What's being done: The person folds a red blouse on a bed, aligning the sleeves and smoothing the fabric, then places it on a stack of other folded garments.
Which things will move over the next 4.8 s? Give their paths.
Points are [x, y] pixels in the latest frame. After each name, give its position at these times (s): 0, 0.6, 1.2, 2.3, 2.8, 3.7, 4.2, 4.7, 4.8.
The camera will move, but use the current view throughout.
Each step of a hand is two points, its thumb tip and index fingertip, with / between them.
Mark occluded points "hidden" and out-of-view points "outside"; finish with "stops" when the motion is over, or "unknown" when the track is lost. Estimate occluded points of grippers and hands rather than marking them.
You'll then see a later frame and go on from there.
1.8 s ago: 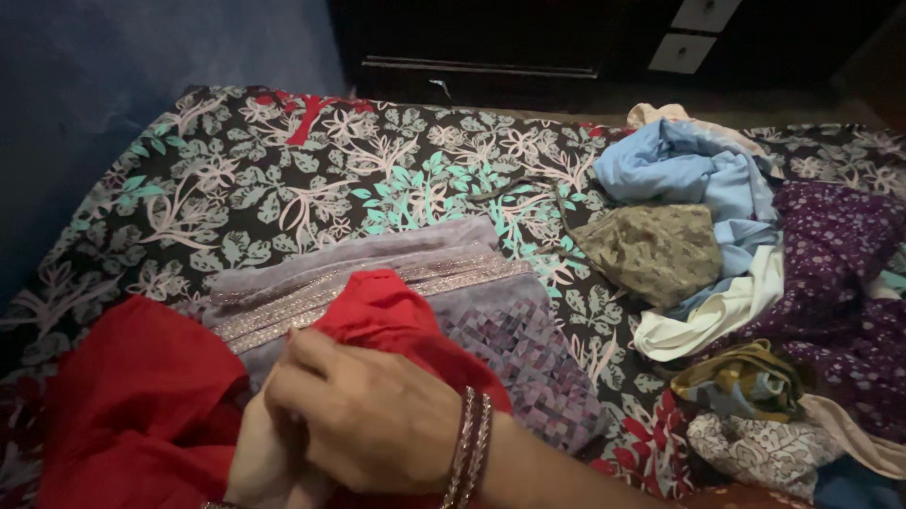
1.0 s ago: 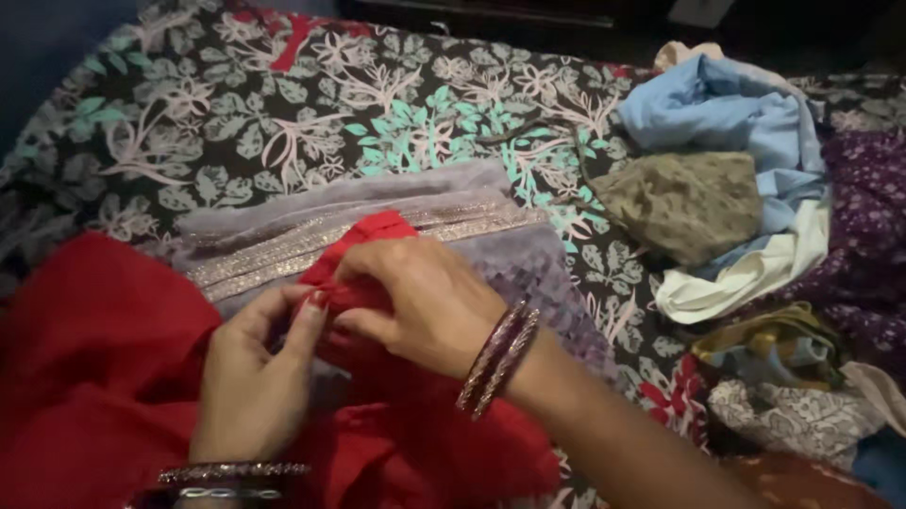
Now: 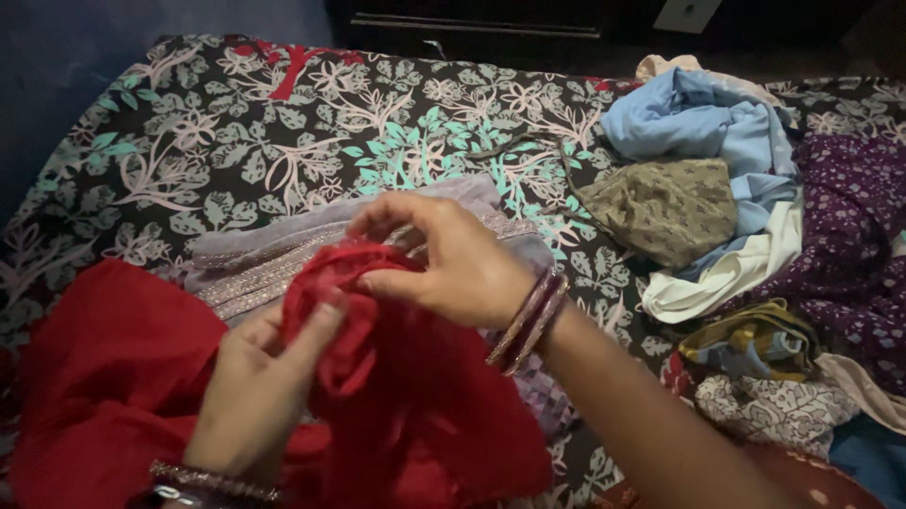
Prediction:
red blouse: [340, 417] [262, 369] [257, 443] [338, 396] [349, 415] [297, 438] [293, 472] [256, 508] outside
left hand: [326, 298]/[345, 304] [419, 335]/[442, 310] [443, 351]/[456, 354] [289, 292]/[290, 273] [365, 351]/[338, 278] [431, 470]/[427, 438] [438, 459]/[434, 436] [415, 442]/[409, 411] [408, 433]/[406, 402]
right hand: [363, 285]/[351, 244] [388, 298]/[364, 276] [377, 300]/[356, 304] [507, 143]/[523, 96] [416, 314]/[385, 247] [467, 463]/[446, 415] [458, 435]/[463, 410] [469, 437]/[443, 402] [459, 443]/[428, 409]

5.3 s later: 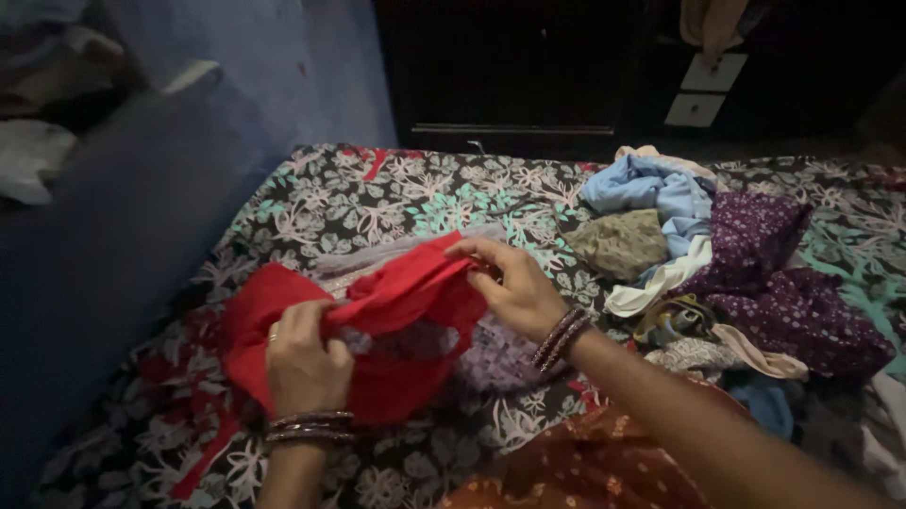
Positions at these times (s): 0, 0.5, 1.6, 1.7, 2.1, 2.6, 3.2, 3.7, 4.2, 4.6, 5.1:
red blouse: [368, 361] [350, 322] [368, 366] [368, 356] [382, 343] [397, 340] [389, 344] [378, 378] [360, 382] [353, 384] [381, 363]
left hand: [332, 341]/[330, 308] [292, 302]/[293, 294] [375, 297]/[368, 277] [353, 301]/[357, 280] [317, 272]/[322, 261] [321, 230]/[336, 241] [332, 285]/[329, 265] [380, 424]/[371, 400] [372, 424]/[373, 420] [353, 390]/[353, 363] [385, 335]/[338, 281]
right hand: [464, 272]/[447, 258] [470, 239]/[440, 239] [396, 297]/[398, 289] [398, 268]/[403, 269] [396, 266]/[387, 253] [388, 266]/[383, 264] [420, 286]/[409, 279] [531, 371]/[531, 371] [490, 412]/[483, 408] [439, 430]/[419, 376] [416, 259]/[402, 264]

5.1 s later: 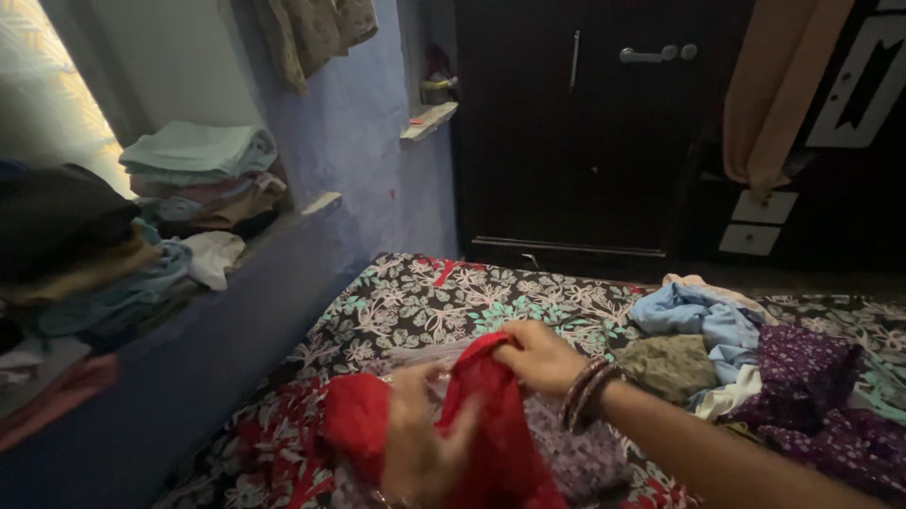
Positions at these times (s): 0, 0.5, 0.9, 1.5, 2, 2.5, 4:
red blouse: [467, 431] [466, 448] [474, 453] [464, 454] [451, 414] [445, 383] [466, 438]
left hand: [473, 408]/[445, 364] [447, 363]/[450, 348] [418, 376]/[424, 345] [344, 353]/[359, 335] [304, 358]/[320, 350] [294, 362]/[293, 353] [383, 497]/[379, 493]
right hand: [496, 352]/[484, 355] [463, 414]/[466, 353] [501, 357]/[480, 342] [561, 318]/[538, 313] [619, 306]/[602, 308] [644, 309]/[635, 299] [601, 459]/[599, 460]

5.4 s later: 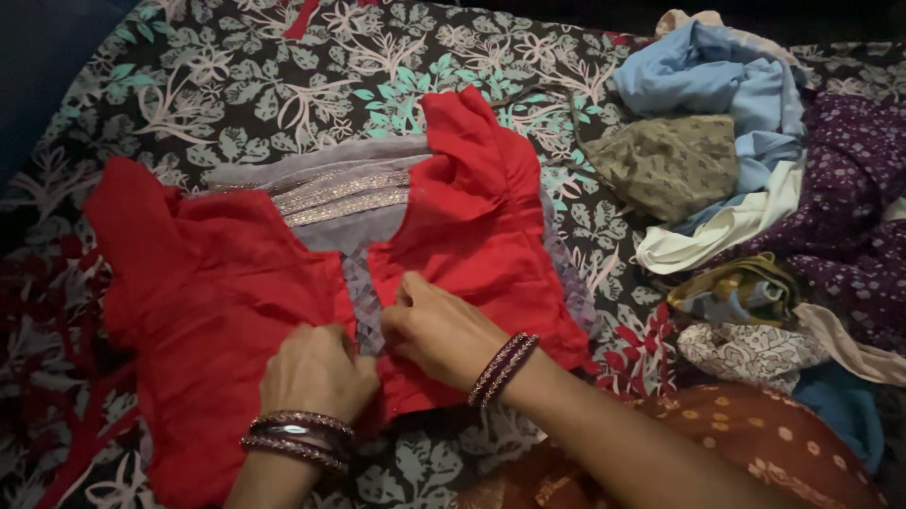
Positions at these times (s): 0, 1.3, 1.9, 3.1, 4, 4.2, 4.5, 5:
red blouse: [340, 318] [349, 314] [352, 311] [347, 300] stops
left hand: [366, 356]/[340, 349] [370, 360]/[354, 360] [353, 349]/[346, 347] [375, 342]/[365, 328] [375, 343]/[389, 331] [375, 352]/[389, 342] [372, 357]/[376, 353] [362, 357]/[357, 342]
right hand: [396, 351]/[393, 336] [395, 354]/[395, 346] [412, 349]/[402, 344] [396, 337]/[394, 350] [403, 340]/[406, 353] [403, 338]/[408, 351] [401, 342]/[411, 354] [404, 342]/[407, 331]

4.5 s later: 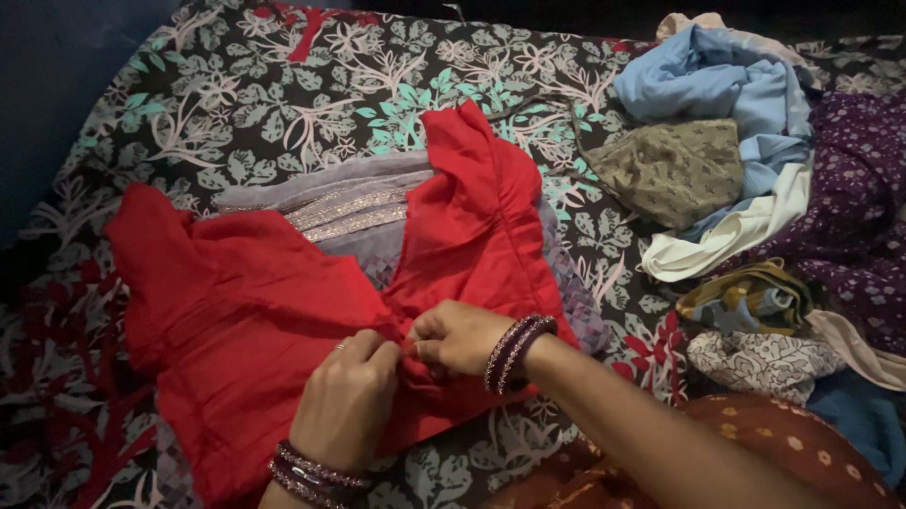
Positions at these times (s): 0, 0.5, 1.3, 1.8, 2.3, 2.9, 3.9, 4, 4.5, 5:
left hand: [381, 365]/[385, 361] [370, 365]/[366, 351] [389, 346]/[359, 355] [393, 355]/[358, 359] [369, 328]/[364, 329] [367, 319]/[366, 309] [393, 330]/[389, 320] [391, 328]/[387, 319] [399, 335]/[398, 325] [395, 340]/[399, 326]
right hand: [409, 350]/[419, 361] [412, 350]/[414, 339] [423, 360]/[415, 348] [416, 380]/[409, 368] [417, 351]/[417, 335] [416, 340]/[416, 325] [418, 329]/[412, 331] [420, 326]/[412, 327] [418, 337]/[424, 345] [415, 321]/[416, 337]

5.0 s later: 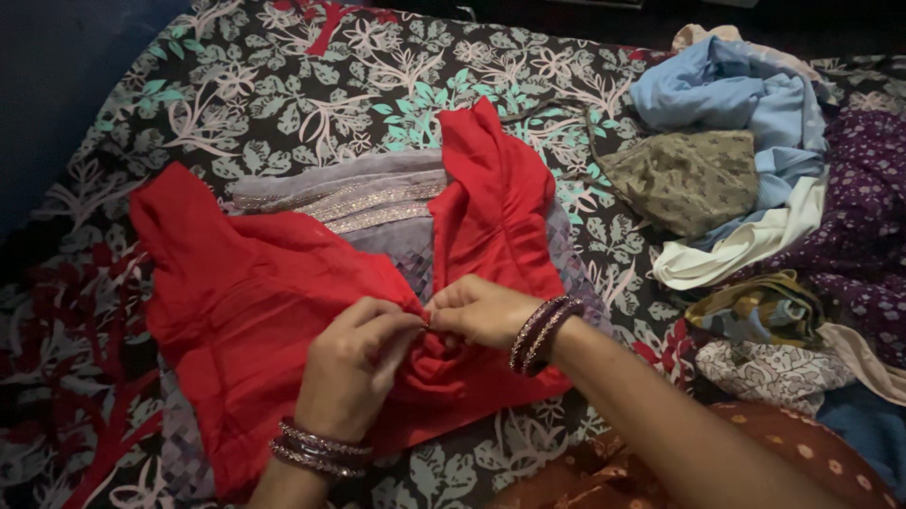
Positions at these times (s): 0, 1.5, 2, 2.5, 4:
left hand: [410, 336]/[415, 322] [390, 329]/[395, 319] [379, 371]/[378, 346] [405, 332]/[377, 338] [417, 335]/[418, 342]
right hand: [428, 318]/[428, 334] [428, 338]/[429, 310] [445, 339]/[442, 324] [451, 340]/[449, 324] [453, 321]/[442, 306]

